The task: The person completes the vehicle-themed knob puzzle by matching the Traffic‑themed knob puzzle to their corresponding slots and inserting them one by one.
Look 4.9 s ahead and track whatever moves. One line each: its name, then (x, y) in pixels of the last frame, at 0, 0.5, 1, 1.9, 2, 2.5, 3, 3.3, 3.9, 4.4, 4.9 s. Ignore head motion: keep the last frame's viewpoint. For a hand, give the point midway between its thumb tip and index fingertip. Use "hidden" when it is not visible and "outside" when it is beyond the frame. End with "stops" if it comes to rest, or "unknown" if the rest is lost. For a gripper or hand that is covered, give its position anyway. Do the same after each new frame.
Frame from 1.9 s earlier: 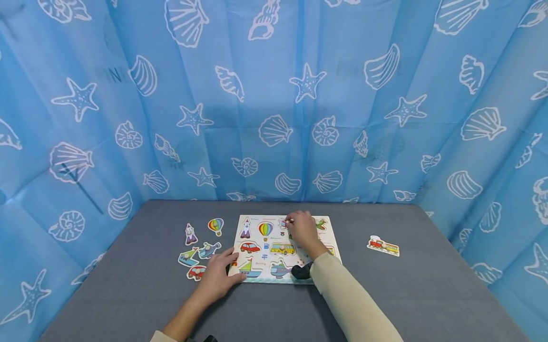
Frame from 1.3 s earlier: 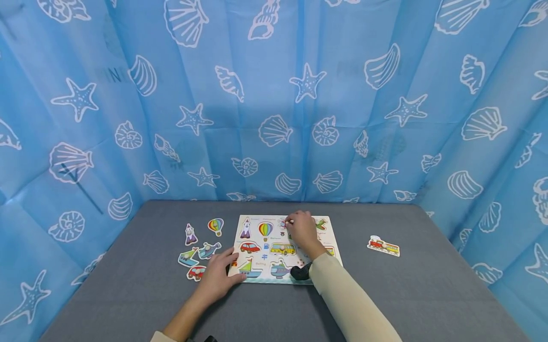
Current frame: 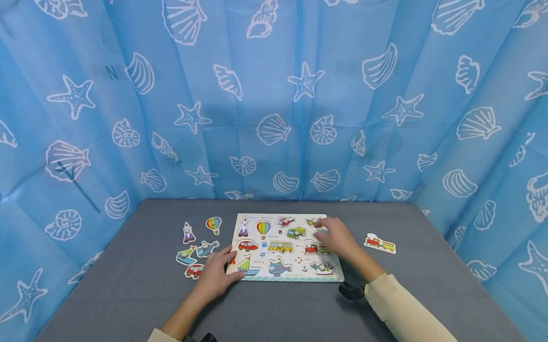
red and yellow train puzzle piece: (380, 244) (380, 244) (380, 244) (380, 244) (380, 244) (376, 243) (365, 242) (356, 241) (343, 241) (332, 245) (323, 248)
right hand: (320, 231) (340, 244) (362, 241) (383, 245) (384, 245) (382, 245) (370, 242) (362, 242) (347, 242) (337, 245) (327, 249)

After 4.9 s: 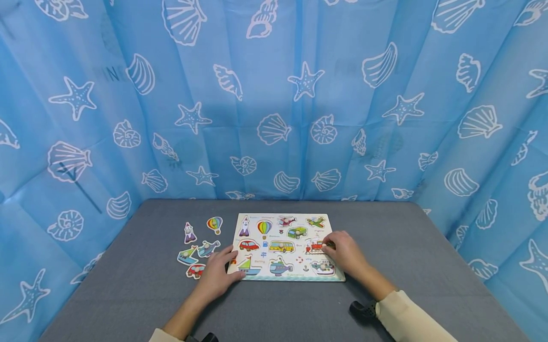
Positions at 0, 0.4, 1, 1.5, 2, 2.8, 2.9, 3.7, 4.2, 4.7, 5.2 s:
rainbow hot-air balloon puzzle piece: (215, 224) (215, 224) (215, 224) (215, 224) (215, 224) (215, 224) (215, 224) (216, 224) (216, 225) (217, 223) (229, 218)
right hand: (328, 248) (324, 249) (321, 249) (332, 240) (339, 248) stops

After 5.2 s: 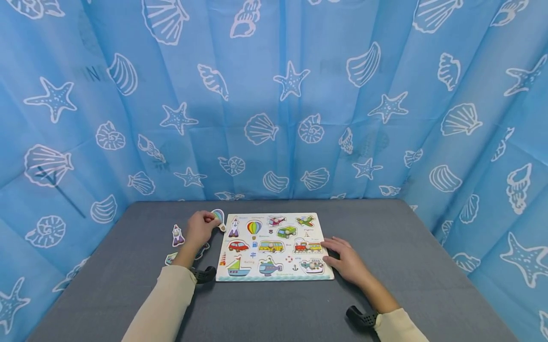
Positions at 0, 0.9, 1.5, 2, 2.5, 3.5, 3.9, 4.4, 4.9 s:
rainbow hot-air balloon puzzle piece: (218, 219) (249, 223) (253, 226) stops
left hand: (222, 220) (254, 224) (259, 228) (261, 229) (261, 229) (245, 226) (235, 226) (219, 229) (208, 237)

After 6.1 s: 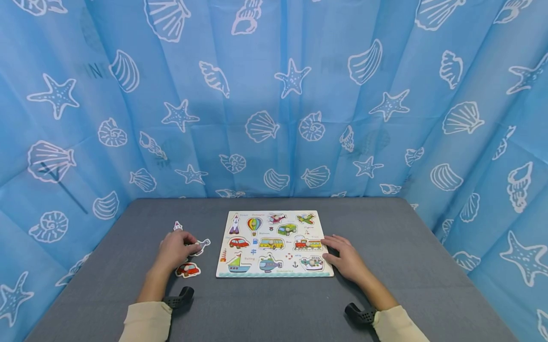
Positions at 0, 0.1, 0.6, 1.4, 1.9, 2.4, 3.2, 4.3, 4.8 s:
blue submarine puzzle piece: (198, 248) (198, 247) (204, 242) (230, 247) (244, 252) (263, 261) (270, 263) stops
left hand: (203, 247) (204, 246) (210, 239) (231, 241) (250, 249) (266, 257) (274, 261) (272, 255) (254, 248)

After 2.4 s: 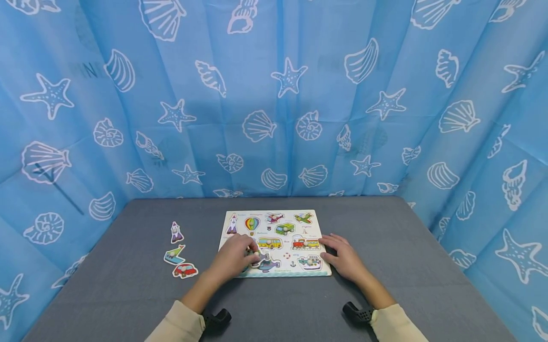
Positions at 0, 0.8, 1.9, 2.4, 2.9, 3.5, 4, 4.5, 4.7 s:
left hand: (263, 256) (272, 261) (269, 254) (251, 248) (228, 240) (203, 232) (189, 228) (182, 229) (181, 230)

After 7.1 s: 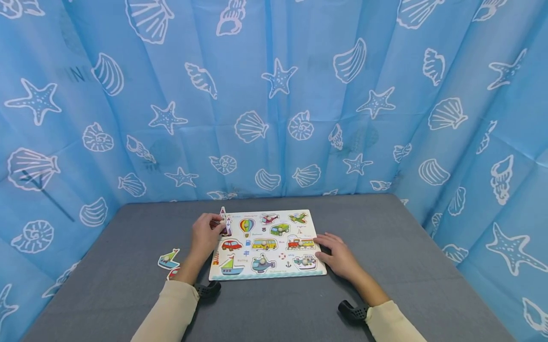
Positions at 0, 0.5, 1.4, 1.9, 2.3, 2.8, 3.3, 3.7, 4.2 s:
left hand: (228, 222) (233, 223) (234, 226) (232, 227) (225, 231) (203, 240) (191, 255) (190, 272) (186, 275)

